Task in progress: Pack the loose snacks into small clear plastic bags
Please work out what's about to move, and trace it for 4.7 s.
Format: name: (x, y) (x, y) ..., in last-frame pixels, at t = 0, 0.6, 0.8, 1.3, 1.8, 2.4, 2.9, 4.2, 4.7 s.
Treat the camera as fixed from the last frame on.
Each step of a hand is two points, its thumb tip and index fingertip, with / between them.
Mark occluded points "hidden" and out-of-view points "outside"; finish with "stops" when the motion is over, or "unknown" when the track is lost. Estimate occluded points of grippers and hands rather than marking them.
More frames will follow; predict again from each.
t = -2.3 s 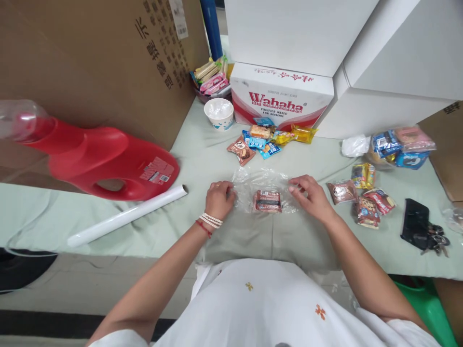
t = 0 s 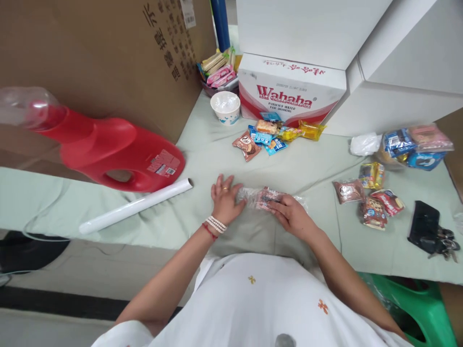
red-brown snack packet: (268, 200) (283, 202) (281, 201) (281, 200) (349, 217) (346, 208) stops
clear plastic bag: (269, 200) (284, 202) (284, 202) (281, 200) (350, 217) (346, 208) stops
clear plastic bag: (365, 144) (365, 144) (365, 144) (365, 144) (365, 144) (365, 144) (359, 141) (279, 213) (285, 217)
left hand: (242, 200)/(241, 191) (279, 200)/(283, 201) (276, 198)/(274, 185) (283, 206)/(282, 203) (282, 218)/(285, 206) (226, 227)/(229, 223) (225, 229)/(229, 227) (257, 193)/(254, 196) (272, 205)/(271, 208)
right hand: (274, 211)/(265, 205) (292, 205)/(287, 197) (294, 201)/(297, 195) (283, 205)/(279, 195) (354, 220)/(360, 218) (376, 183)/(374, 184) (366, 143)/(366, 146) (303, 234)/(306, 236) (285, 205)/(283, 206)

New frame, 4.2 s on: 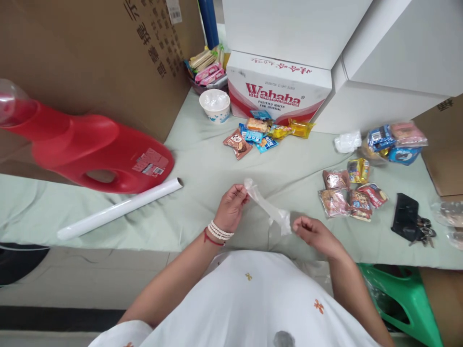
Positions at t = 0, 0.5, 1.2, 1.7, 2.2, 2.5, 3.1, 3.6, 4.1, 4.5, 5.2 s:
clear plastic bag: (271, 208) (276, 212) (273, 211) (268, 192) (266, 206) (267, 202) (260, 199) (262, 199) (264, 201) (264, 204) (256, 197)
left hand: (249, 189)/(246, 192) (263, 200)/(263, 203) (263, 194)/(266, 190) (251, 175)/(247, 178) (244, 219)/(248, 222) (260, 207)/(253, 203) (255, 191)/(257, 192) (259, 197)/(255, 191) (235, 186)/(234, 188) (250, 183)/(242, 185) (225, 172)/(223, 179)
right hand: (295, 228)/(298, 230) (276, 200)/(274, 201) (276, 191)/(276, 194) (297, 176)/(302, 180) (293, 222)/(289, 220) (278, 198)/(284, 189) (279, 187)/(282, 192) (279, 189)/(281, 195) (291, 192)/(292, 198) (297, 193)/(297, 199) (279, 174)/(282, 175)

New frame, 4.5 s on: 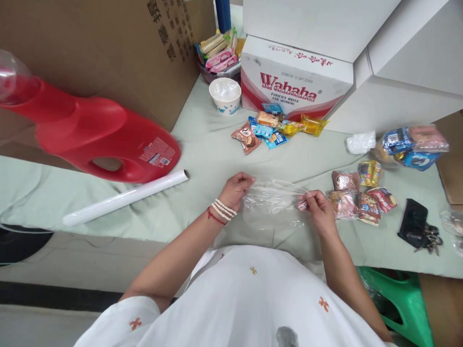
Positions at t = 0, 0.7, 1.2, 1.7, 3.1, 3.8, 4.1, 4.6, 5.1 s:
clear plastic bag: (273, 202) (267, 195) (275, 186) (272, 193) stops
blue biscuit packet: (262, 131) (262, 131) (262, 131) (269, 123) (279, 138) (271, 186) (270, 190) stops
blue biscuit packet: (276, 140) (276, 140) (276, 140) (276, 140) (276, 140) (276, 140) (276, 140) (275, 130) (274, 185)
left hand: (259, 179)/(250, 182) (234, 167)/(230, 174) (247, 190)/(253, 179) (248, 198)/(254, 184) (248, 196)/(254, 184) (249, 201)/(253, 184) stops
right hand: (306, 193)/(304, 199) (289, 172)/(291, 174) (302, 154)/(302, 153) (278, 125)/(276, 123) (282, 142)/(284, 138) (275, 185)/(264, 172) (272, 171)/(268, 169) (285, 136)/(282, 136) (285, 190)/(287, 190)

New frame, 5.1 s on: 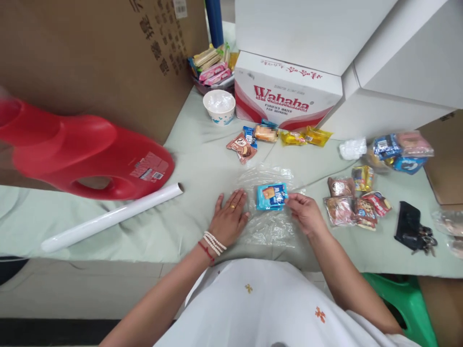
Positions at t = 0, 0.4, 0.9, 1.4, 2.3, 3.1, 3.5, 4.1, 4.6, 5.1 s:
clear plastic bag: (269, 207) (269, 207) (272, 201) (268, 190) (262, 196) (281, 199) (287, 203) (280, 199) (327, 223) (333, 210)
blue biscuit packet: (269, 203) (269, 203) (269, 203) (269, 203) (267, 202) (279, 198) (282, 202) (278, 198) (327, 223) (333, 210)
blue biscuit packet: (273, 195) (273, 200) (273, 200) (273, 200) (268, 200) (280, 197) (282, 201) (276, 196) (324, 222) (329, 212)
left hand: (246, 212)/(248, 193) (229, 228)/(248, 212) (236, 224)/(242, 226) (238, 182)/(238, 185) (260, 203)/(267, 202) (272, 200)/(278, 199) (274, 203)/(277, 202) (276, 203)/(269, 191) (291, 225)/(289, 211) (222, 219)/(223, 213)
right hand: (284, 201)/(286, 200) (293, 219)/(291, 214) (299, 239)/(291, 238) (297, 191)/(292, 190) (277, 201)/(264, 196) (279, 222)/(268, 214) (298, 205)/(297, 203) (280, 205)/(277, 196) (329, 228)/(331, 232) (343, 218)/(348, 229)

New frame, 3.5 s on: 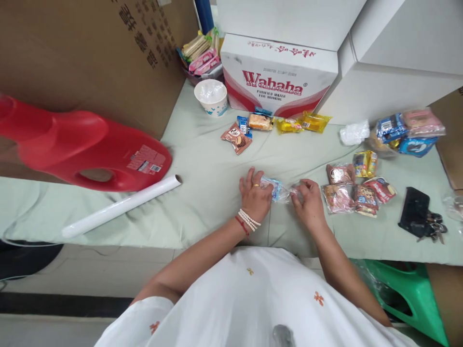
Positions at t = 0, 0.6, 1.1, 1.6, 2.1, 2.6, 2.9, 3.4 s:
clear plastic bag: (279, 191) (268, 186) (320, 209) (326, 196) stops
blue biscuit packet: (276, 190) (267, 184) (320, 209) (326, 196) stops
blue biscuit packet: (276, 189) (267, 184) (320, 209) (325, 199) stops
white paper cup with blue pattern: (211, 97) (211, 97) (211, 97) (211, 97) (211, 97) (226, 115) (310, 126) (371, 113)
left hand: (268, 192)/(272, 191) (267, 190)/(260, 179) (283, 212)/(282, 198) (216, 207)/(217, 202) (208, 219)/(213, 208) stops
right hand: (292, 193)/(292, 191) (271, 193)/(269, 184) (325, 214)/(328, 219) (341, 204)/(346, 215) (227, 123)/(225, 123) (241, 116)/(240, 119) (310, 141)/(316, 145) (349, 138)/(358, 140)

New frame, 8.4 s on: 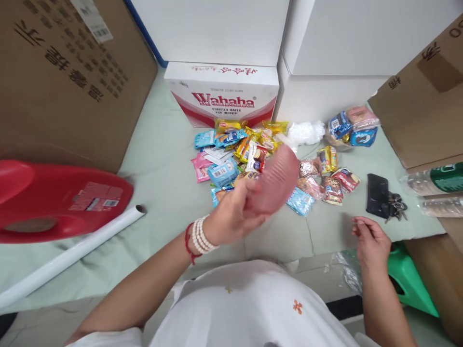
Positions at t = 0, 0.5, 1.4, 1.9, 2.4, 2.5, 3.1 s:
clear plastic bag: (300, 201) (300, 201) (312, 190) (306, 192) stops
blue biscuit packet: (300, 201) (300, 201) (312, 190) (306, 192) stops
blue biscuit packet: (300, 201) (300, 201) (312, 190) (306, 192) stops
translucent pink bowl: (275, 180) (310, 254) (358, 213) (349, 225) stops
crumpled clear plastic bag: (300, 133) (300, 133) (300, 133) (300, 133) (280, 162) (265, 190) (256, 234)
left hand: (266, 214)/(257, 193) (287, 271)/(303, 255) (303, 197)/(313, 193) (235, 237)/(240, 240) (207, 242)/(213, 242) (220, 232)/(225, 230) (246, 236)/(246, 230)
right hand: (359, 221)/(357, 219) (346, 296)/(347, 290) (353, 254)/(346, 244) (309, 154)/(305, 149) (286, 166)/(295, 167) (276, 194)/(282, 194) (265, 229)/(267, 229)

